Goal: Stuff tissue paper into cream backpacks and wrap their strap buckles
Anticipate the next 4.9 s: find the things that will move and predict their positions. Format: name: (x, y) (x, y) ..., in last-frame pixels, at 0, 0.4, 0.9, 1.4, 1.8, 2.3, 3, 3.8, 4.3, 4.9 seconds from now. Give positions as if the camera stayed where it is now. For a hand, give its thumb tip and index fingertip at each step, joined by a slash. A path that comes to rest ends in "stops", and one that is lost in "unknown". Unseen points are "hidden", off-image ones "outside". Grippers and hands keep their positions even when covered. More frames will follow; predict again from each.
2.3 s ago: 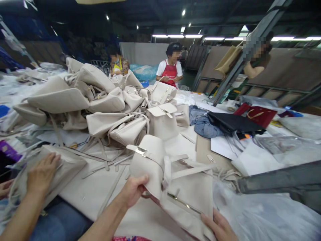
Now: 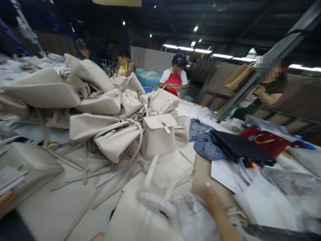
cream backpack: hidden (154, 216) (153, 222) (149, 234) outside outside outside outside outside outside
small cream leather tab: (208, 185) (207, 185) (191, 190) (158, 200) (163, 233) outside outside outside outside outside

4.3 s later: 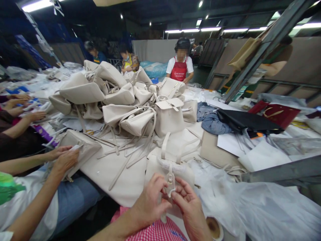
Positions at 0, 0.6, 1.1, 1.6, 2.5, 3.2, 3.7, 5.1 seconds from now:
cream backpack: (170, 174) (172, 173) (172, 174) (171, 174) (169, 181) (169, 171) (168, 171) (167, 175)
small cream leather tab: (171, 183) (173, 185) (170, 189) (169, 198) (162, 216) (166, 193) (164, 192) (154, 198)
left hand: (168, 204)/(169, 192) (168, 190)/(173, 195) (166, 185)/(169, 185) (166, 186)/(175, 187) (172, 190)/(170, 196) (178, 172)/(174, 174) (168, 181)/(168, 186) (161, 185)/(159, 189)
right hand: (172, 191)/(175, 179) (172, 195)/(175, 178) (171, 198)/(173, 190) (168, 207)/(174, 203) (162, 232)/(173, 225) (162, 196)/(161, 190) (179, 197)/(172, 202) (188, 197)/(185, 197)

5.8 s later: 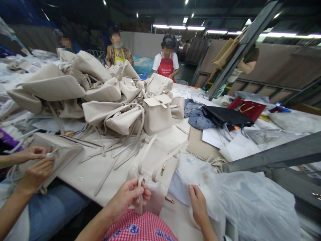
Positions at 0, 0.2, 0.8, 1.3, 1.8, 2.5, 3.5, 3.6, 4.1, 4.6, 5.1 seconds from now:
cream backpack: (152, 175) (152, 177) (148, 184) (145, 183) (146, 181) (146, 185) (145, 185) (145, 186) (144, 185) (145, 183) (148, 181)
small cream leather tab: (139, 204) (138, 205) (133, 196) (130, 190) (128, 209) (117, 227) (116, 228) (116, 229) (112, 227) (114, 229) (117, 224)
white tissue paper sheet: (192, 177) (196, 192) (154, 216) (146, 219) (132, 219) (118, 233) (110, 236) (111, 235) (109, 239) (115, 237) (121, 233)
left hand: (145, 188)/(145, 190) (146, 187)/(146, 188) (151, 186)/(153, 178) (144, 180)/(145, 176) (136, 195)/(138, 190) (111, 213)/(118, 213) (111, 232)/(114, 214) (112, 234)/(115, 214) (106, 233)/(112, 214) (114, 228)/(116, 217) (118, 226)/(117, 223)
right hand: (189, 186)/(188, 191) (204, 191)/(199, 191) (170, 196)/(171, 203) (151, 200)/(151, 202) (142, 192)/(136, 190) (130, 206)/(124, 207) (124, 222)/(127, 209) (124, 226)/(125, 212) (125, 219)/(126, 212) (124, 216)/(124, 206) (128, 207)/(128, 203)

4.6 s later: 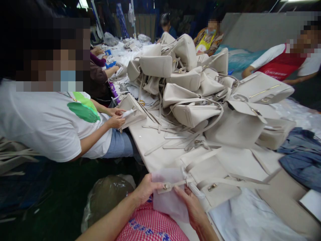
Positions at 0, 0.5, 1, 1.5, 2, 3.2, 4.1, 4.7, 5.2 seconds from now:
white tissue paper sheet: (170, 194) (173, 196) (174, 198) hidden hidden (181, 194) (173, 183) (172, 187) (176, 193)
left hand: (165, 187)/(165, 180) (168, 188)/(165, 185) (165, 190)/(162, 192) unknown
right hand: (177, 187)/(173, 179) (180, 184)/(176, 180) (187, 186)/(181, 179) unknown

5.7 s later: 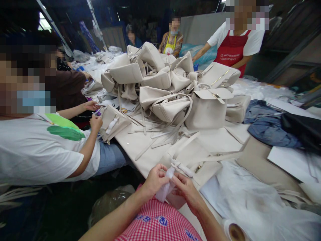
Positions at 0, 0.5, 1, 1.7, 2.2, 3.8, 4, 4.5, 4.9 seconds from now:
cream backpack: (191, 166) (191, 165) (191, 166) (189, 167) (188, 169) (196, 168) (193, 170) (191, 159) (189, 154)
white tissue paper sheet: (165, 185) (166, 188) (164, 189) (166, 180) (162, 186) (180, 164) (179, 166) (183, 163) (176, 161)
left hand: (172, 181)/(167, 173) (170, 177)/(170, 180) (168, 178)/(169, 180) (164, 175)/(165, 177) (171, 178)/(169, 182) (187, 163)/(180, 160) (186, 164)/(180, 162) (182, 166)/(179, 166) (177, 160)/(175, 162)
right hand: (172, 175)/(168, 175) (171, 176)/(172, 181) (170, 176)/(172, 179) (169, 175)/(169, 180) (170, 175)/(170, 179) outside unknown

